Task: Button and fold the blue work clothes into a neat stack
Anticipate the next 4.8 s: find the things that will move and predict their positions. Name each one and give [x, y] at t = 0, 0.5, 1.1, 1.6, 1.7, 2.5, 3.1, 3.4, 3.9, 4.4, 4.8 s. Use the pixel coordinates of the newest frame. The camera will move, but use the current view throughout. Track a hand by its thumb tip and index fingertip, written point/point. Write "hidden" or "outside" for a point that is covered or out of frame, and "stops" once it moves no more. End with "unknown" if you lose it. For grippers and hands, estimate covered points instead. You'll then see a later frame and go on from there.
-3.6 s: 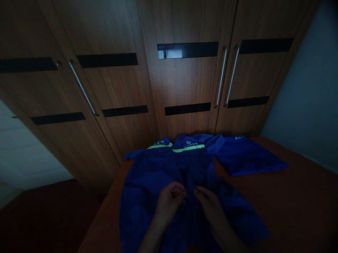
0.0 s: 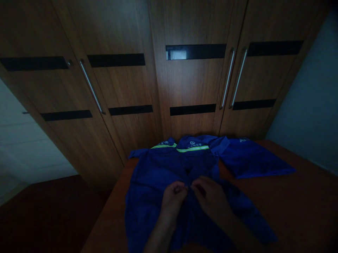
left hand: [190, 188]/[187, 191] [188, 202]/[190, 200] [183, 172]/[186, 173] [182, 176]/[185, 174] [183, 176]/[185, 174] [183, 165]/[181, 168] [185, 167]/[182, 167] [186, 168]/[183, 168] [185, 168]/[183, 169] [186, 172]/[185, 172] [185, 172]/[186, 172]
right hand: [195, 186]/[193, 190] [198, 197]/[196, 204] [188, 173]/[188, 172] [192, 165]/[190, 168] [192, 165]/[190, 167] [194, 162]/[193, 164] [193, 165]/[196, 169] [196, 167]/[198, 171] [189, 170]/[194, 173] [190, 169]/[195, 174] [189, 165]/[190, 171]

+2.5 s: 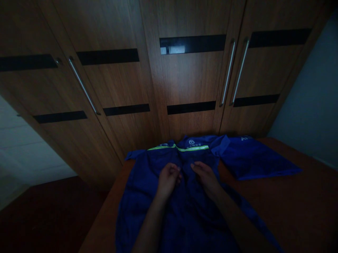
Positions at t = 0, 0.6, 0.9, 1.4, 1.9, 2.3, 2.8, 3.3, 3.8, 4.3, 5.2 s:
left hand: [180, 168]/[179, 171] [183, 170]/[180, 170] [183, 171]/[180, 171] [182, 171]/[181, 172] [184, 175]/[183, 175] [183, 175]/[184, 175] [181, 174]/[183, 173] [182, 172]/[183, 173] [184, 170]/[183, 172] stops
right hand: [192, 165]/[192, 167] [192, 167]/[195, 171] [194, 170]/[197, 174] [187, 173]/[192, 176] [189, 171]/[194, 177] [187, 168]/[189, 173] [188, 171]/[184, 169] [186, 173]/[185, 173] [187, 173]/[186, 172] [186, 173]/[187, 177] [188, 173]/[185, 171]

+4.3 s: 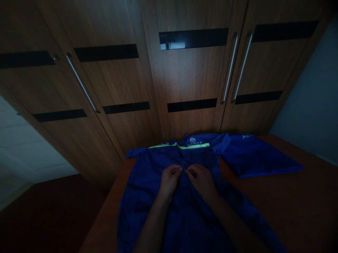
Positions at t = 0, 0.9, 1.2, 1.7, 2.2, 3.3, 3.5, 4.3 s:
blue work shirt with reflective stripes: [185, 192] [186, 193] [186, 193] [185, 193] [186, 195] [183, 185] stops
left hand: [183, 168]/[183, 170] [185, 170]/[184, 170] [185, 171]/[184, 171] [185, 173]/[185, 174] [180, 187]/[184, 187] [178, 154]/[177, 157] [177, 153]/[177, 155] [180, 154]/[178, 153]
right hand: [187, 171]/[188, 175] [189, 171]/[185, 168] [188, 172]/[186, 171] [189, 168]/[189, 171] [190, 183]/[188, 187] [185, 153]/[183, 154] stops

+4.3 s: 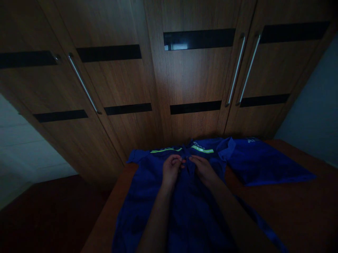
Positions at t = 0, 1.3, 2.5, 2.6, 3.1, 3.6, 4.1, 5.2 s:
left hand: [183, 158]/[181, 158] [183, 162]/[184, 160] [185, 162]/[184, 161] [185, 163]/[184, 162] [176, 163]/[180, 162] [180, 174]/[184, 175] [182, 170]/[185, 173] [182, 159]/[182, 159]
right hand: [189, 158]/[187, 158] [182, 165]/[183, 158] [187, 159]/[185, 158] [188, 159]/[186, 158] [187, 178]/[183, 180] [187, 174]/[191, 180] [187, 171]/[186, 168] [191, 161]/[189, 159]

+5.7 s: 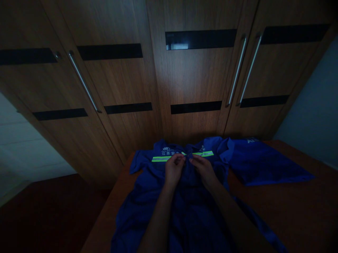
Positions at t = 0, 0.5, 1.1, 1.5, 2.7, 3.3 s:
left hand: [185, 158]/[185, 158] [184, 162]/[187, 160] [184, 159]/[184, 158] [184, 161]/[185, 159] [186, 161]/[186, 160] [182, 165]/[181, 165]
right hand: [190, 159]/[188, 157] [186, 164]/[186, 157] [190, 161]/[189, 156] [187, 164]/[185, 157] [192, 158]/[190, 158] [191, 167]/[187, 162]

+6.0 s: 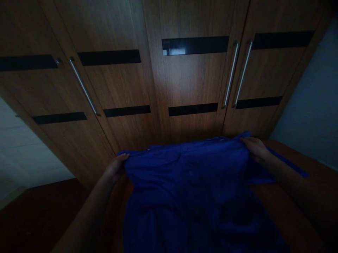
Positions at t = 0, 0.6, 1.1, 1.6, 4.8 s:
blue work shirt with reflective stripes: hidden [192, 196] [192, 198] [198, 205] [200, 209]

